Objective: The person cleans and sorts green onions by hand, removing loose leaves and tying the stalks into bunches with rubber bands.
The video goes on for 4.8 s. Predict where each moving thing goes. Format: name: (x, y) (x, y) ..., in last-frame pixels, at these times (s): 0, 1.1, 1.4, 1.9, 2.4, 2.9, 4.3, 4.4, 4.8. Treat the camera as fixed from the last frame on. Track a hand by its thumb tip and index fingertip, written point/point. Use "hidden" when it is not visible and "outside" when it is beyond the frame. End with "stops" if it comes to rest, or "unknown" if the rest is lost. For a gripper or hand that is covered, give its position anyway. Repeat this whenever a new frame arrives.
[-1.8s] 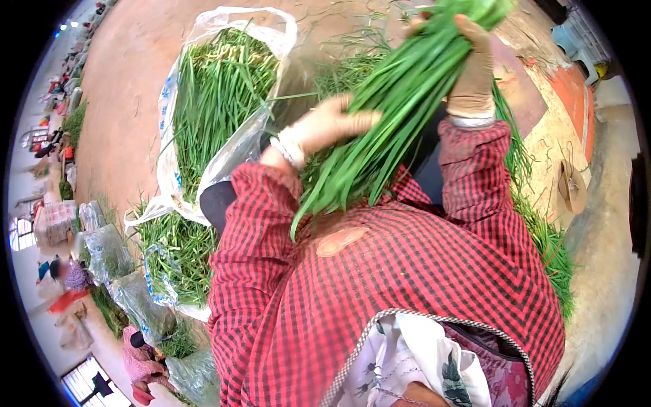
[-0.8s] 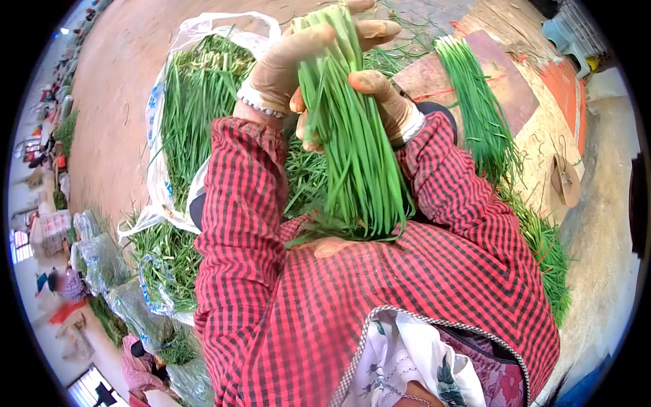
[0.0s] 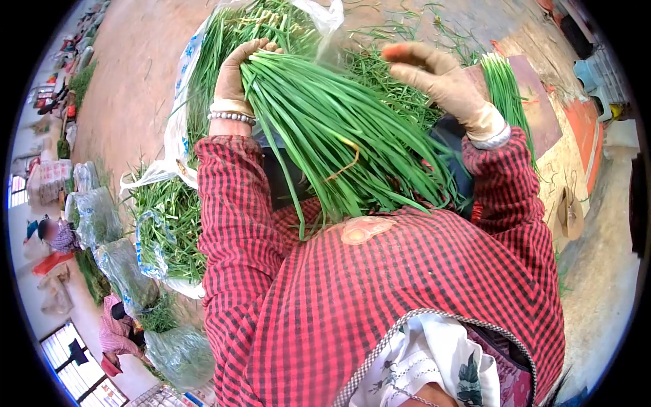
bunch of green onions: (331, 122) (294, 97) (330, 111) (262, 63) (268, 51) (290, 54) (533, 124) (524, 114) (515, 92)
bunch of green onions: (506, 97) (506, 97) (506, 97) (506, 97) (506, 97) (506, 97) (506, 97) (539, 70) (518, 62)
left hand: (255, 43)/(265, 40) (254, 23)/(239, 15) (299, 5)/outside (133, 51)/(141, 46) (158, 17)/(163, 15) (171, 22)/(181, 20) (498, 88)/(489, 91) (502, 91)/(493, 90) (494, 99)/(495, 86)
right hand: (394, 70)/(387, 56) (349, 119)/(338, 67) (314, 59)/(308, 44) (425, 124)/(422, 119) (341, 161)/(348, 160) (333, 147)/(343, 163) (524, 96)/(534, 82) (511, 86)/(523, 80) (503, 68)/(498, 62)

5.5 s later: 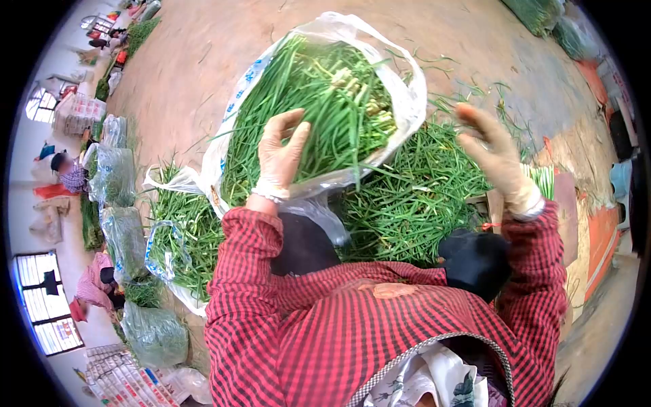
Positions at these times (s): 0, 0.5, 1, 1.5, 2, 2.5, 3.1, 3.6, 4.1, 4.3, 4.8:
bunch of green onions: hidden hidden (295, 66) (277, 87) (236, 99) (247, 94) (212, 115) (134, 169) (429, 217) (488, 245) (451, 196)
left hand: (306, 128)/(301, 114) (304, 70)/(280, 57) (301, 69)/(303, 73) (286, 100)/(260, 83) (258, 107)/(241, 91) (276, 106)/(242, 85) (233, 113)/(209, 107) (104, 207)/(99, 182) (380, 156)/(407, 153) (461, 235)/(485, 230) (459, 196)/(473, 197)
right hand: (461, 140)/(462, 108) (340, 126)/(333, 99) (348, 128)/(332, 97) (276, 45)/(289, 42) (208, 77)/(224, 83) (239, 73)/(244, 67) (300, 64)/(298, 70) (228, 70)/(247, 54) (433, 250)/(453, 185) (486, 263)/(494, 215) (451, 203)/(464, 193)

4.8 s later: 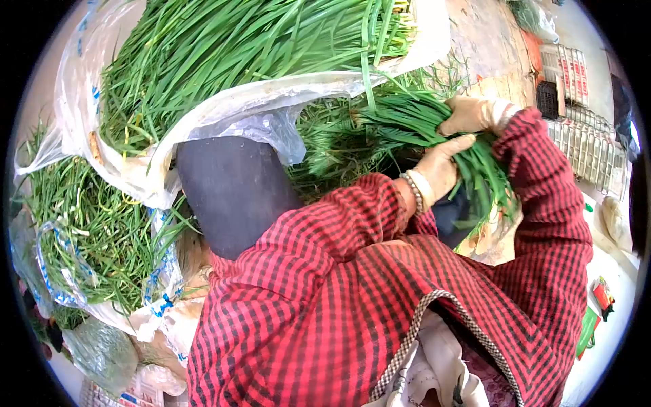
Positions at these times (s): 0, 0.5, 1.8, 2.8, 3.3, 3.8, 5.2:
bunch of green onions: (442, 127) (428, 126) (436, 104) (405, 160) (457, 172) (348, 232) (305, 214)
left hand: (468, 134)/(477, 137) (478, 167)/(486, 164) (462, 157)/(471, 159) (419, 153)/(423, 156) (421, 245)/(421, 216) (325, 317)/(320, 283) (298, 320)/(299, 280)
right hand: (440, 134)/(443, 122) (448, 155)/(445, 136) (485, 119)/(470, 88) (434, 191)/(421, 178) (531, 146)/(522, 117) (441, 137)/(426, 122) (456, 127)/(452, 111)

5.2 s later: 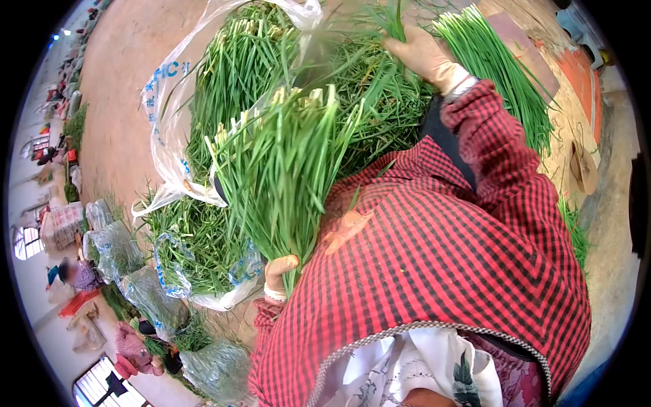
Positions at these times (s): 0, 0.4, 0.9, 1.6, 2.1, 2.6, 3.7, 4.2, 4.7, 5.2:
bunch of green onions: (283, 178) (282, 175) (282, 175) (281, 174) (274, 171) (284, 172) (287, 190) (295, 190) (299, 198) (302, 188)
left hand: (294, 261)/(306, 235) (292, 255)/(301, 224) (293, 260)/(302, 222) (290, 257)/(300, 239) (282, 258)/(297, 232) (288, 257)/(295, 253) (298, 266)/(297, 247) (301, 263)/(297, 233) (312, 266)/(304, 227) (309, 265)/(304, 228)
right hand: (377, 58)/(379, 49) (331, 129)/(332, 108) (324, 127)/(326, 122) (381, 49)/(381, 39) (341, 127)/(340, 135) (343, 129)/(337, 116) (330, 146)/(315, 132) (382, 80)/(374, 59) (311, 170)/(304, 156) (366, 24)/(364, 40)

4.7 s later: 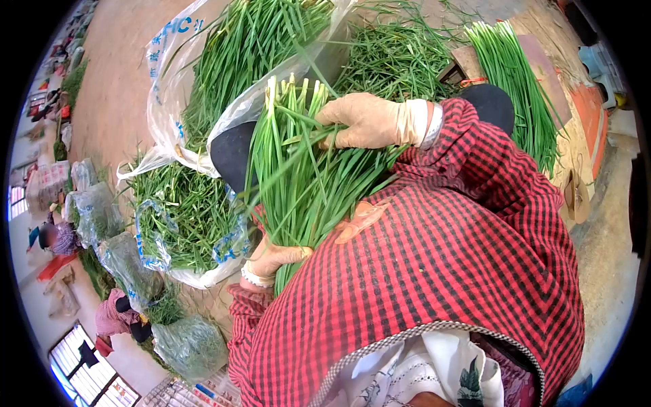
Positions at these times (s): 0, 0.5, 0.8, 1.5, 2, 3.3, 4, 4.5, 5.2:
bunch of green onions: (305, 178) (308, 168) (294, 163) (291, 161) (293, 158) (325, 164) (305, 146) (313, 162) (314, 176)
left hand: (311, 254)/(305, 209) (305, 251)/(304, 211) (299, 244)/(297, 211) (307, 239)/(305, 209) (307, 241)/(305, 207) (316, 242)/(317, 202) (265, 219)/(260, 177) (256, 224)/(266, 175) (270, 229)/(273, 185)
right hand: (326, 150)/(319, 133) (410, 13)/(403, 28) (396, 90)/(397, 54) (354, 112)/(347, 109) (381, 75)/(377, 74) (346, 105)/(331, 77) (401, 97)/(387, 52) (413, 127)/(408, 125) (384, 167)/(387, 166)

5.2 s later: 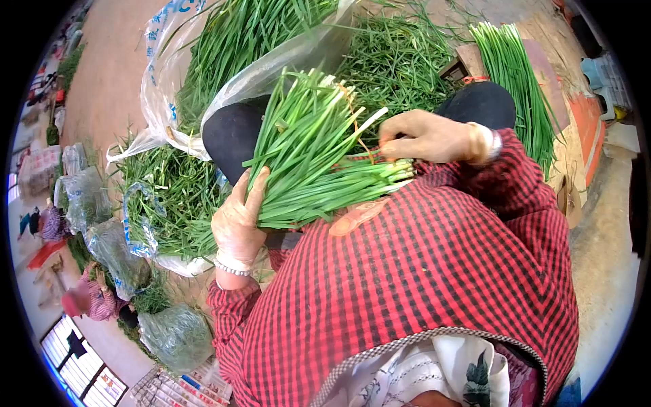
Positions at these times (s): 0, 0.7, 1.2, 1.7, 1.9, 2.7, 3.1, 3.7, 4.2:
bunch of green onions: (310, 161) (317, 162) (323, 164) (318, 160) (323, 157) (324, 159) (323, 153) (327, 154) (328, 156)
left hand: (262, 214)/(267, 169) (261, 222)/(280, 175) (266, 217)/(284, 175) (270, 215)/(279, 179) stops
right hand: (385, 154)/(387, 154) (345, 116)/(348, 115) (327, 118)/(319, 96) (417, 82)/(419, 74) (375, 77)/(372, 67) (327, 86)/(329, 78) (369, 90)/(370, 81) (379, 94)/(377, 95) (443, 37)/(442, 39)

